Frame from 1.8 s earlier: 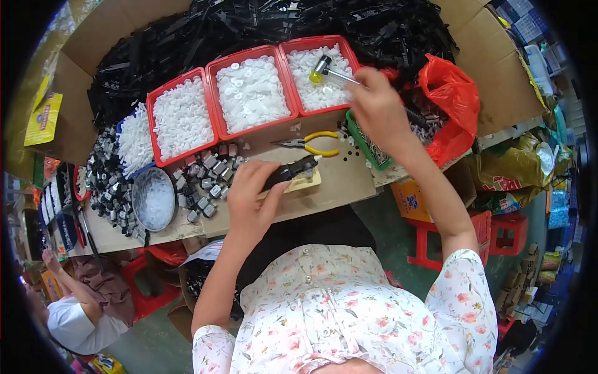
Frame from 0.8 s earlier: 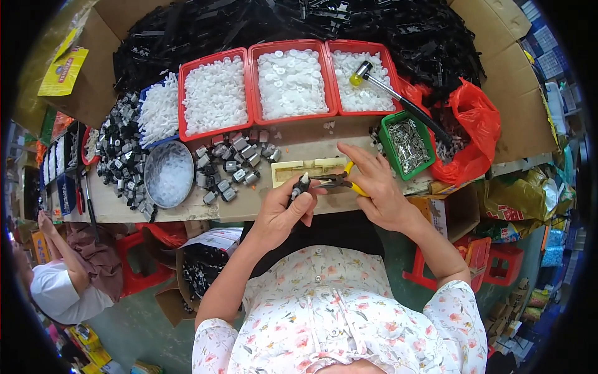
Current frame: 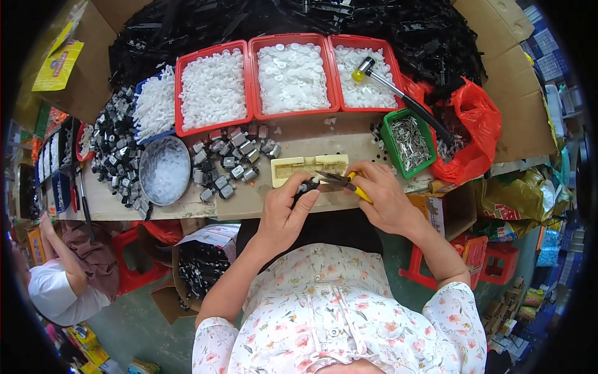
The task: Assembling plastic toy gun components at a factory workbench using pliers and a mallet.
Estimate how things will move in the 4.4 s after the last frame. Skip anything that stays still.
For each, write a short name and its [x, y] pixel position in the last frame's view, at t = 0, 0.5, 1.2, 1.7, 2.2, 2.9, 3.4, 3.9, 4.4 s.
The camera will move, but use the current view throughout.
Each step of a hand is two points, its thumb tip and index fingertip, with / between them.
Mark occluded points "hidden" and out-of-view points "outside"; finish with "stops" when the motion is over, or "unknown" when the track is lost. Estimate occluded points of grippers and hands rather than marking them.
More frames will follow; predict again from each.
yellow-handled pliers: [348, 182] [352, 206] [356, 145] [345, 147] stops
black plastic gearbox piece: [305, 190] [304, 234] hidden hidden hidden hidden hidden hidden hidden
black plastic gearbox piece: hidden hidden hidden hidden hidden hidden [169, 12] [319, 117] [316, 166]
left hand: [315, 190]/[313, 187] [313, 211]/[322, 227] [223, 263]/[218, 262] [229, 37]/[226, 29] [243, 16]/[233, 12] [273, 23]/[265, 14] [191, 24]/[182, 25] [273, 135]/[280, 134] [237, 201]/[229, 187]
right hand: [362, 195]/[354, 183] [363, 210]/[359, 206] [367, 159]/[363, 148] [361, 170]/[357, 147] [359, 173]/[357, 152] [365, 168]/[361, 146] [362, 170]/[357, 150] [323, 146]/[322, 124] [332, 182]/[323, 170]

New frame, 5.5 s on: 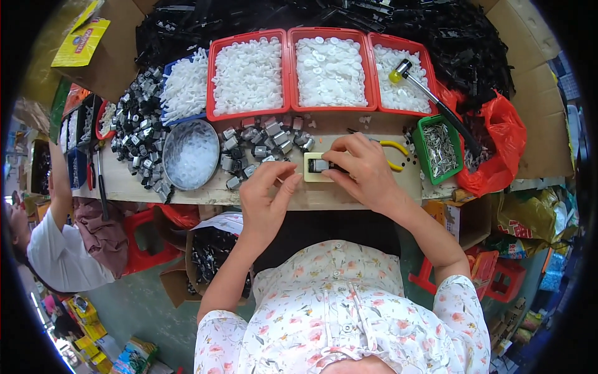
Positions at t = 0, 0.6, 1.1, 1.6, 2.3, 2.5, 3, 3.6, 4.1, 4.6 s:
black plastic gearbox piece: [336, 167] [338, 169] [337, 166] [349, 166] stops
small white plastic gear: hidden hidden hidden hidden hidden [268, 91] [346, 160] [344, 162] [347, 172] [335, 168]
thin metal axle pin: hidden hidden hidden hidden hidden hidden [363, 168] [351, 169] [348, 167] hidden
left hand: [297, 176]/[294, 165] [312, 181]/[315, 165] [314, 182]/[317, 167] [259, 86]/[263, 78] [257, 77]/[254, 74] [266, 89]/[266, 89] [339, 156]/[340, 154] [338, 164]/[338, 159] [342, 171]/[340, 160] [328, 179]/[322, 162]
right hand: [329, 174]/[329, 159] [325, 175]/[324, 159] [342, 169]/[341, 154] [439, 147]/[441, 143] [440, 142]/[442, 140] [443, 144]/[445, 142] [376, 174]/[382, 172] [359, 176]/[364, 174] [355, 170]/[355, 164] [343, 167]/[345, 160]

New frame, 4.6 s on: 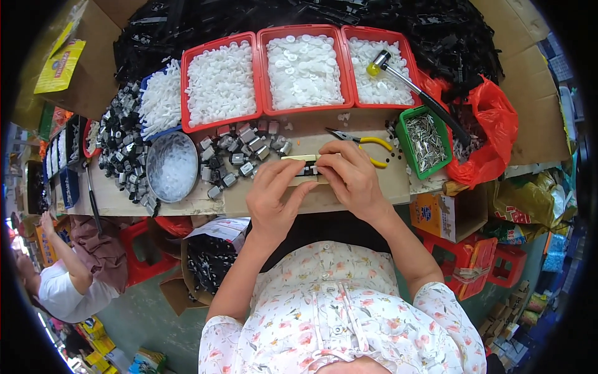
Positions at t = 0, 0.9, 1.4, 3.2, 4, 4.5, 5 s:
left hand: [308, 182]/[300, 165] [309, 189]/[310, 172] [309, 188]/[313, 171] [291, 191]/[308, 174] [288, 191]/[309, 175] [288, 193]/[309, 177] [284, 124]/[290, 109]
right hand: [323, 169]/[324, 161] [321, 167]/[322, 160] [326, 169]/[324, 161] [322, 169]/[320, 162] [322, 169]/[323, 163] [323, 171]/[324, 163] [425, 139]/[429, 134]

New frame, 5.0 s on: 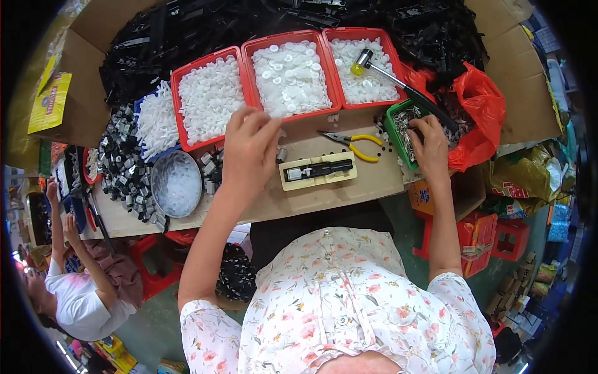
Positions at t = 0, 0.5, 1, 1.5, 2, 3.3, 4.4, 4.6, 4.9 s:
flat white plastic gear: hidden hidden [330, 134] [336, 151] [340, 154] [324, 167] hidden hidden hidden
thin metal axle pin: hidden hidden [373, 139] [341, 152] [341, 157] [324, 164] hidden hidden hidden
left hand: [276, 134]/[280, 120] [295, 101]/[295, 98] [326, 133]/[328, 128] [330, 150]/[333, 144] [335, 153]/[338, 145] [323, 183]/[318, 162] [303, 194]/[310, 179] stops
right hand: [413, 129]/[416, 124] [413, 132]/[416, 129] [383, 139]/[383, 139] [342, 151]/[347, 147] [343, 159]/[350, 151] [332, 173]/[333, 168] [320, 177]/[319, 170] stops

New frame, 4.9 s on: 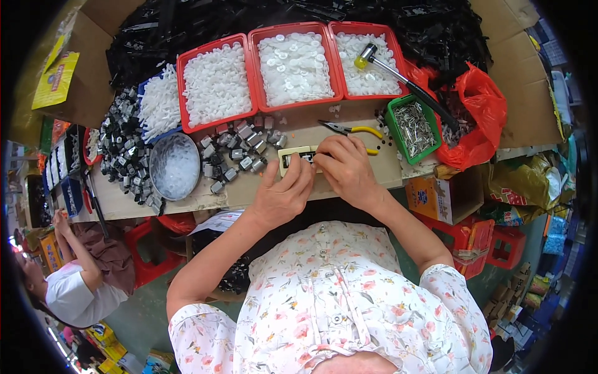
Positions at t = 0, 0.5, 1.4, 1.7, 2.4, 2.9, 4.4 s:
left hand: [303, 183]/[309, 165] [305, 180]/[309, 164] [334, 119]/[339, 109] [361, 88]/[364, 84] [359, 81]/[360, 84] [360, 94]/[359, 88] [355, 151]/[355, 162]
right hand: [322, 166]/[320, 161] [321, 164]/[319, 159] [412, 127]/[415, 125] [409, 125]/[412, 122] [411, 125]/[413, 122] [411, 123]/[413, 121] [368, 159]/[369, 150]

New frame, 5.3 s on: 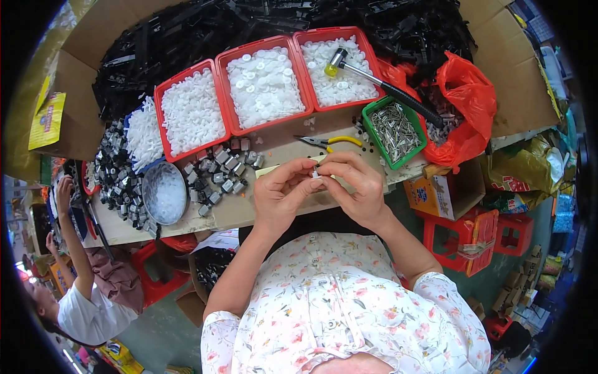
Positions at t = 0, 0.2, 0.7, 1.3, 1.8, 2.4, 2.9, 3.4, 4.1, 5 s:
white plastic gear: [316, 173] [314, 174] [303, 170] hidden hidden hidden hidden hidden hidden hidden
slim white plastic part: hidden hidden hidden hidden hidden hidden hidden hidden [129, 144] [155, 195]
left hand: [315, 180]/[313, 162] [316, 183]/[314, 165] [293, 183]/[287, 164] [296, 193]/[295, 180] [292, 192]/[295, 181] [291, 191]/[292, 179] [185, 162]/[180, 149] [153, 125]/[150, 115] [131, 143]/[130, 143] [158, 194]/[155, 191]
right hand: [324, 179]/[323, 169] [322, 178]/[322, 171] [313, 173]/[312, 167] [306, 178]/[304, 171] [302, 185]/[296, 172] [441, 134]/[440, 130] [444, 124]/[449, 117] [452, 126]/[457, 121] [462, 133]/[467, 129] [463, 136]/[468, 134]

